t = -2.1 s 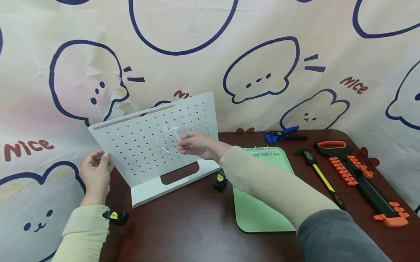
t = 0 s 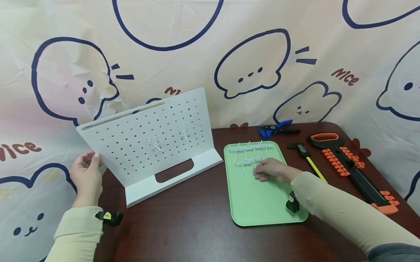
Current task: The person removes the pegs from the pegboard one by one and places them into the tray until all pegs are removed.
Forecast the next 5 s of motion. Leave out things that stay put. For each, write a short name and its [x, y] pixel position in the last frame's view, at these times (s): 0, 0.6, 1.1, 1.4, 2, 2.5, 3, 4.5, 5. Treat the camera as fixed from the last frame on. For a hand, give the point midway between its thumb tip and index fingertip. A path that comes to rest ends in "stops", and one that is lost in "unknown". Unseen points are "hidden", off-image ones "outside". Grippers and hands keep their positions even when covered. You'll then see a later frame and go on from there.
white peg hook: [184, 133] [184, 133] [184, 133] [184, 133] [184, 133] [184, 133] [185, 133] [265, 153] [263, 160]
right hand: [250, 171] [247, 173] [247, 159] [227, 145] [191, 140] [183, 141] [181, 138] [262, 159] [260, 165]

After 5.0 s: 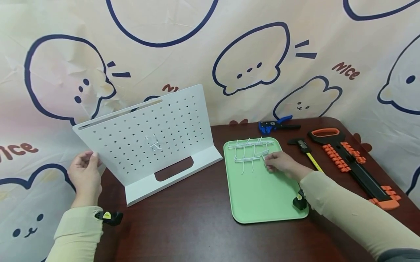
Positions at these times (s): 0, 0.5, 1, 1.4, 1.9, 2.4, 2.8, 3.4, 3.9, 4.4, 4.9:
white peg hook: [154, 143] [154, 143] [154, 143] [154, 143] [154, 143] [154, 143] [154, 143] [155, 144] [152, 144] [177, 142] [217, 139]
right hand: [260, 162] [258, 166] [250, 154] [225, 146] [190, 142] [168, 148] [156, 152] [154, 150] [149, 153] [176, 154] [215, 149]

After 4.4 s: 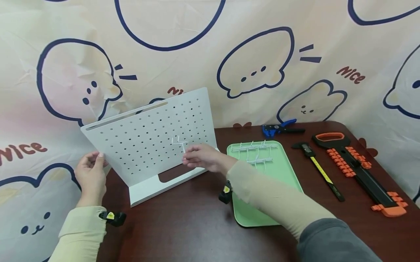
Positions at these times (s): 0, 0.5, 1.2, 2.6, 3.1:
white peg hook: [181, 144] [221, 141] [256, 143] [273, 159] [274, 160]
right hand: [180, 156] [219, 152] [254, 152] [269, 165] [270, 165]

